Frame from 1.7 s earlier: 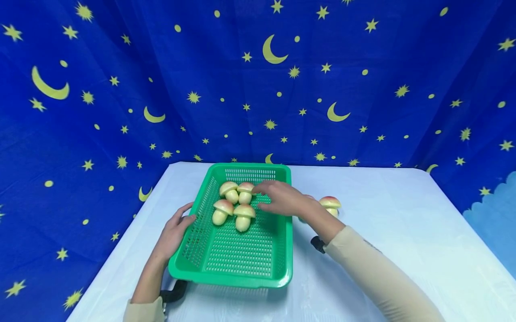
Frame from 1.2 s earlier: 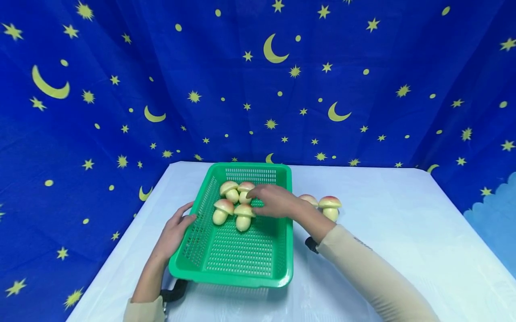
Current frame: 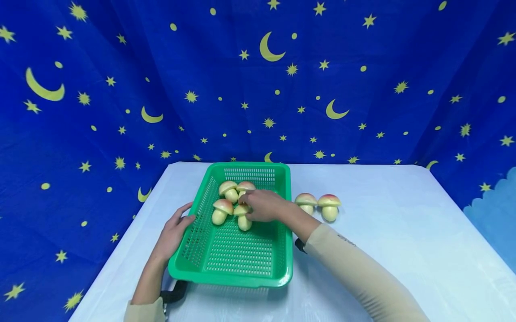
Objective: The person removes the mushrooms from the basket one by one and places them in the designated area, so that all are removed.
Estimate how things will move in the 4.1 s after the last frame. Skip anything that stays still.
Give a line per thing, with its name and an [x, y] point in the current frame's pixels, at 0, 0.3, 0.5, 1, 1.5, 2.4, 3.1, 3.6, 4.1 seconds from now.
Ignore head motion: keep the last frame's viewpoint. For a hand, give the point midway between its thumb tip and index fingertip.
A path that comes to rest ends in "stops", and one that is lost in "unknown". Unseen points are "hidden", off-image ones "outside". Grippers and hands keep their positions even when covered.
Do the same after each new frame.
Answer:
toy mushroom with a red-tinged cap: [244, 216] [244, 217] [244, 213] [247, 210] [252, 205] [261, 196] [272, 190] [284, 188] [294, 190]
right hand: [242, 213] [242, 212] [242, 207] [245, 204] [250, 200] [259, 190] [272, 184] [283, 183] [293, 184]

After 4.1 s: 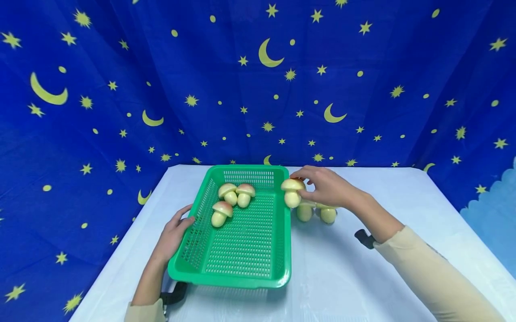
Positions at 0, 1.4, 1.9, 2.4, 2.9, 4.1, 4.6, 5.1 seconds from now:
toy mushroom with a red-tinged cap: [293, 191] [318, 196] [328, 196] [339, 197] [346, 201] [353, 209] stops
right hand: [292, 186] [318, 189] [327, 190] [338, 192] [344, 195] [351, 204] [349, 203] [347, 202]

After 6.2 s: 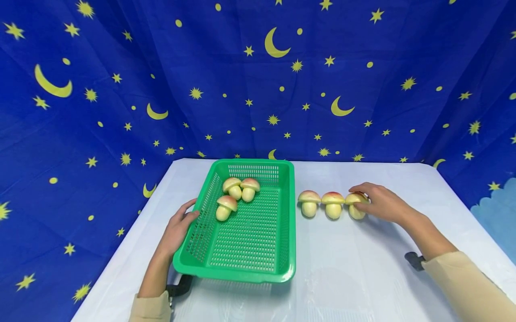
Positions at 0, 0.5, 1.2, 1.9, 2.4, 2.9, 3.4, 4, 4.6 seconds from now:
right hand: [351, 199] [350, 196] [327, 183] [316, 182] [305, 181] [292, 180] [283, 177] [271, 179] [264, 179]

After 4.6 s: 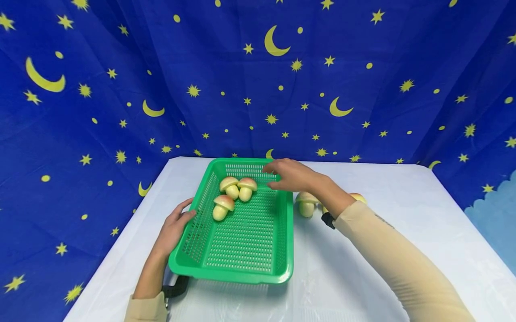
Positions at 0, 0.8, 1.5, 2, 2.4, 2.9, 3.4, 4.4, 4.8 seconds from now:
toy mushroom with a red-tinged cap: [247, 188] [247, 188] [247, 188] [244, 188] [244, 188] [244, 189] [245, 191] [254, 188] [257, 185]
right hand: [262, 179] [248, 179] [247, 183] [250, 185] [250, 186] [248, 187] [248, 188] [255, 183] [257, 180]

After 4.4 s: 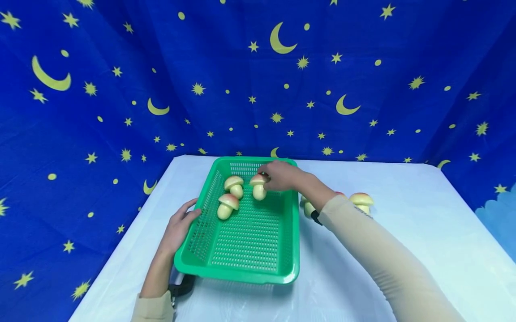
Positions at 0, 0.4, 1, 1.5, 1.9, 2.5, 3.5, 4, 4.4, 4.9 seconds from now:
toy mushroom with a red-tinged cap: [259, 187] [262, 185] [270, 182] [279, 181] [287, 181] [293, 182] [300, 188] [306, 193] [310, 196] [312, 205]
right hand: [260, 182] [262, 180] [270, 176] [279, 174] [286, 176] [295, 177] [301, 184] [307, 188] [312, 191] [313, 201]

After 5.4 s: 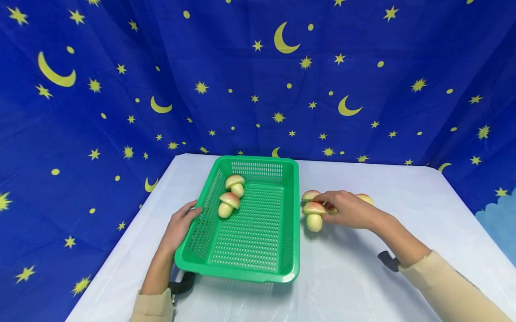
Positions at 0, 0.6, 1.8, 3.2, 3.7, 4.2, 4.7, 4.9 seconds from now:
toy mushroom with a red-tinged cap: [314, 216] [314, 224] [314, 228] [313, 230] [315, 229] stops
right hand: [316, 211] [315, 217] [317, 222] [315, 224] [318, 223] [320, 221] stops

